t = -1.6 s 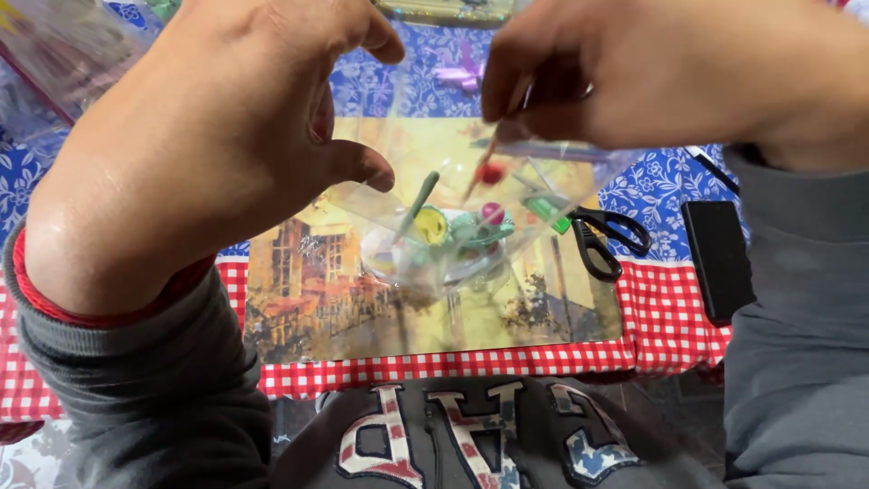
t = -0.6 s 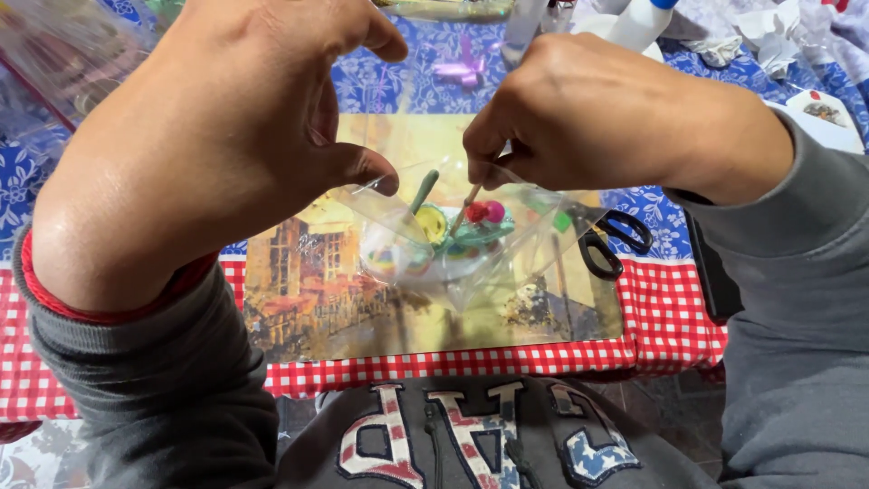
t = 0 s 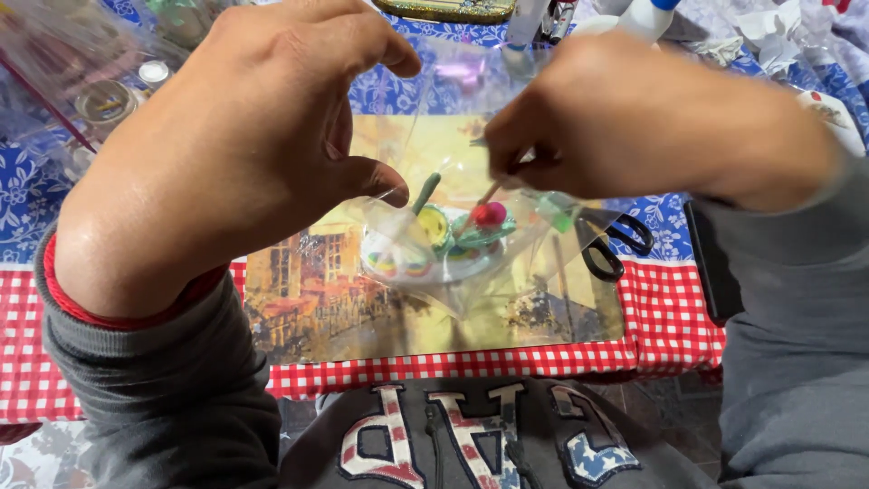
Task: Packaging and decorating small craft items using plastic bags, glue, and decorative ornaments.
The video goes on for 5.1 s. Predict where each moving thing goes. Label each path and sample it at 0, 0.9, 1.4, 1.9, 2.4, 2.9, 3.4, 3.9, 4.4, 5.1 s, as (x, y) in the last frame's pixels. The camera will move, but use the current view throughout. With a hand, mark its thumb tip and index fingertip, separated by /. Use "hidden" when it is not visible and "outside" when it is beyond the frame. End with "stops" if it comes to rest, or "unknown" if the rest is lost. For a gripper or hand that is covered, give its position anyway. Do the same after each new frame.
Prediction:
clear plastic bag: (462, 197) (482, 184) (480, 173) (476, 181) (486, 182) (471, 188) (475, 196) stops
red flower ornament: (483, 215) (472, 242) (458, 250) (456, 259) (456, 264) hidden hidden hidden (426, 266) (428, 262)
left hand: (398, 192)/(401, 61) (413, 184)/(420, 59) (405, 173)/(420, 58) (399, 168)/(421, 57) (399, 166)/(420, 58) (416, 183)/(439, 78) (435, 212)/(469, 118) (438, 210)/(468, 116) (437, 208)/(471, 123) (433, 204)/(467, 116)
right hand: (521, 177)/(494, 166) (509, 239)/(478, 217) (483, 234)/(481, 216) (504, 261)/(498, 246) (530, 271)/(542, 268) (456, 261)/(485, 259) (466, 262)/(448, 243) (451, 267)/(459, 262) (450, 274)/(455, 269) (450, 278)/(415, 262)

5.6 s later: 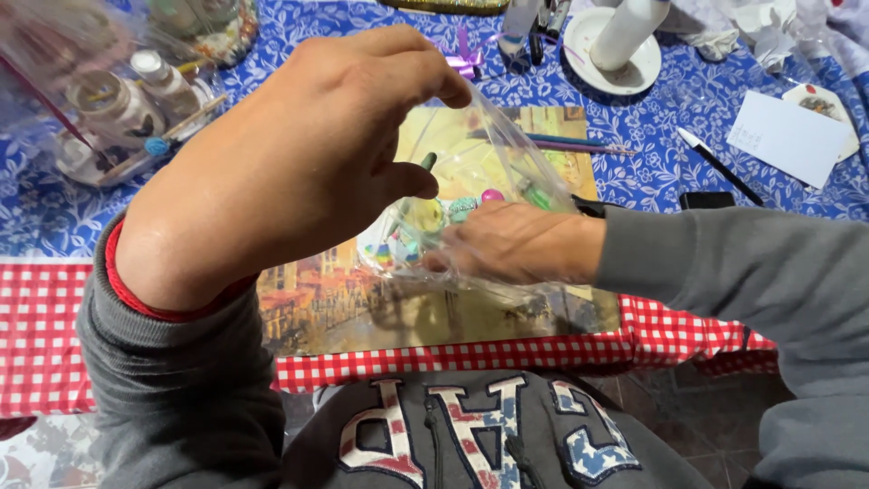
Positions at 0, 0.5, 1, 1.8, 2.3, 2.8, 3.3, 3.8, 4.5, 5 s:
clear plastic bag: (472, 193) (493, 175) stops
thin wooden sticks: hidden (548, 1) outside outside outside outside outside outside outside outside
red flower ornament: (473, 204) (598, 47) outside outside outside outside outside outside (520, 10) (511, 1)
left hand: (429, 190)/(460, 102) (405, 138)/(411, 37) outside (482, 8)/outside outside outside outside outside outside outside
right hand: (452, 270)/(436, 259) (572, 107)/(582, 59) outside outside outside (493, 1)/outside outside outside (484, 13)/(499, 8) (483, 1)/(489, 1)

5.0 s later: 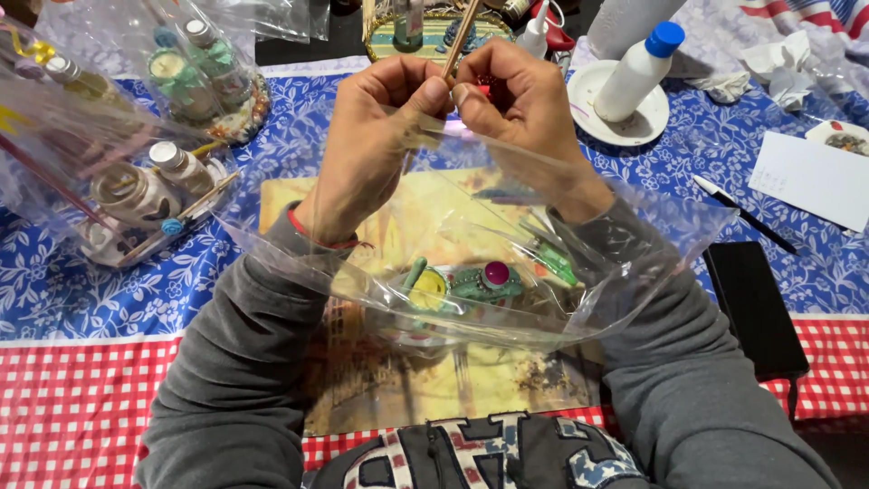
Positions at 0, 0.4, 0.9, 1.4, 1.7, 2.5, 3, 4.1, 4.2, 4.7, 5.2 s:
thin wooden sticks: (448, 71) (449, 73) (451, 74) (429, 47) (449, 72) (479, 106) (484, 106) (475, 99) (475, 98) (475, 99) (477, 76)
red flower ornament: (482, 91) (482, 91) (483, 90) (469, 96) (464, 102) (467, 130) (466, 125) (459, 130) (460, 129) (458, 125) (459, 119)
left hand: (438, 84)/(448, 80) (439, 82)/(445, 86) (442, 84)/(447, 84) (420, 80)/(421, 77) (429, 96)/(428, 85) (448, 112)/(438, 104) (449, 113)/(443, 104) (429, 112)/(440, 99) (431, 113)/(440, 99) (429, 115)/(441, 100) (434, 98)/(437, 86)
right hand: (457, 91)/(463, 89) (455, 92)/(460, 87) (462, 96)/(463, 97) (474, 115)/(483, 73) (468, 120)/(470, 79) (461, 135)/(483, 106) (460, 134)/(481, 107) (457, 142)/(465, 111) (458, 143)/(466, 114) (461, 135)/(464, 113) (465, 137)/(466, 97)

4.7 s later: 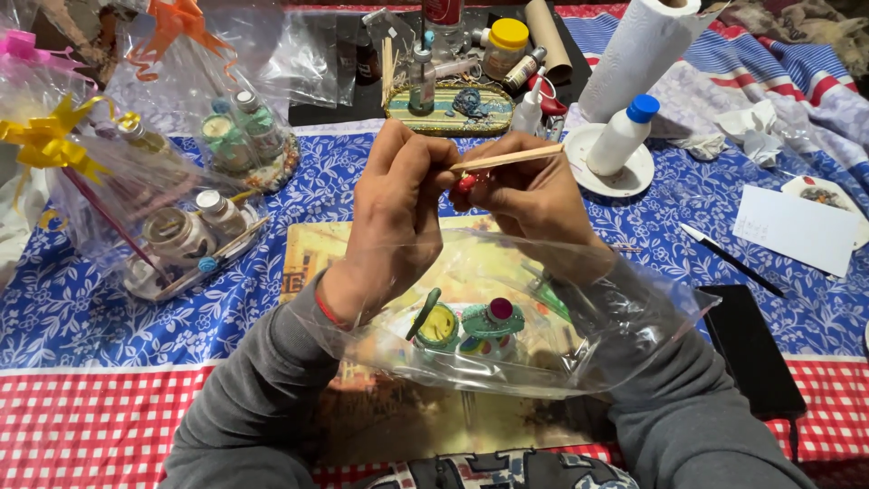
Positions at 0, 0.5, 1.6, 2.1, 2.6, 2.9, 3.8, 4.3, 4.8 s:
thin wooden sticks: (482, 163) (484, 145) (410, 93) (418, 102) (436, 135) (439, 141) (463, 160) (484, 161) (476, 147)
red flower ornament: (467, 183) (469, 179) (540, 86) hidden hidden hidden hidden hidden hidden
clear glue bottle with blue label: (525, 117) (525, 117) (517, 121) (566, 40) (567, 106) (540, 86) (542, 92) (556, 101) (568, 93)
left hand: (443, 175)/(453, 163) (448, 162)/(450, 152) (407, 122)/(414, 123) (415, 121)/(424, 127) (433, 138)/(446, 148) (437, 142)/(447, 151) (462, 155)/(474, 167) (477, 164)/(485, 177) (472, 156)/(482, 172)
right hand: (470, 192)/(473, 173) (473, 193)/(474, 160) (520, 110)/(543, 81) (572, 42)/(585, 26) (597, 79)/(529, 101) (568, 100)/(562, 81) (594, 60)/(560, 72) (602, 70)/(576, 95) (611, 88)/(600, 104)

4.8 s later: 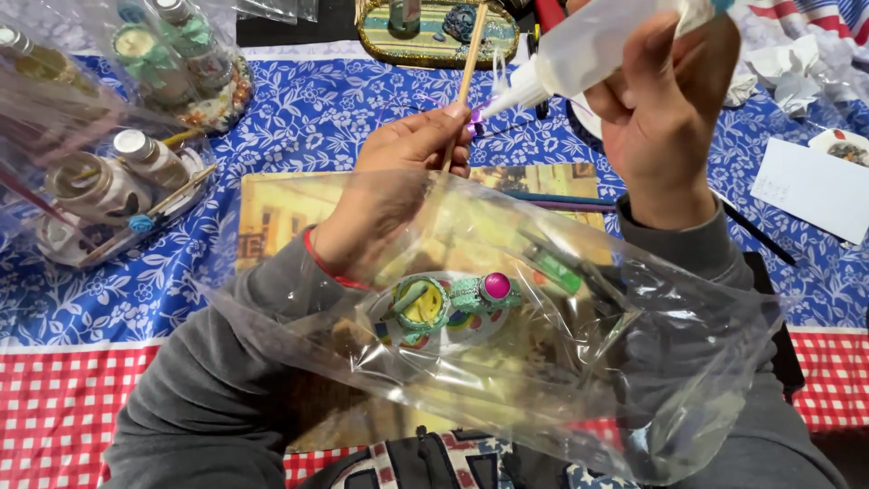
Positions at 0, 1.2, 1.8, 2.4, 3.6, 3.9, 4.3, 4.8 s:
thin wooden sticks: (463, 98) (465, 105) (466, 120) (472, 124) (496, 329) (417, 26) outside (465, 60)
clear glue bottle with blue label: (597, 41) (592, 46) (583, 49) (576, 50) outside outside outside outside
left hand: (457, 109)/(469, 129) (459, 111)/(468, 137) (462, 127)/(469, 146) (466, 132)/(473, 153) (434, 307)/(444, 312) (413, 38)/(428, 48) outside/(455, 5) (458, 48)/(474, 56)
right hand: (648, 33)/(626, 51) (639, 27)/(643, 34) (545, 104)/(566, 56) (538, 106)/(554, 55) outside outside outside outside

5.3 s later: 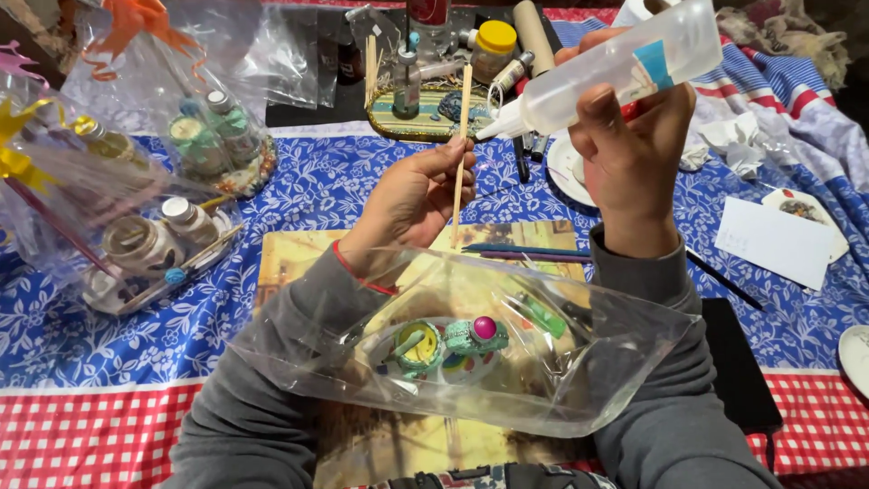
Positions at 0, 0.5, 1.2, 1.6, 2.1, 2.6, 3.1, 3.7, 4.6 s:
thin wooden sticks: (462, 152) (467, 161) (471, 165) (474, 170) (472, 166) stops
left hand: (455, 138)/(469, 150) (463, 146)/(476, 157) (469, 153)/(481, 163) (473, 159)/(484, 165) (469, 155)/(482, 165) (468, 153)/(481, 162) stops
right hand: (593, 92)/(588, 55) (582, 95)/(577, 66) (574, 113)/(582, 49) (567, 111)/(574, 71) (561, 117)/(572, 63) (561, 110)/(568, 72) (572, 98)/(579, 103) (568, 111)/(568, 77) (574, 99)/(572, 61)

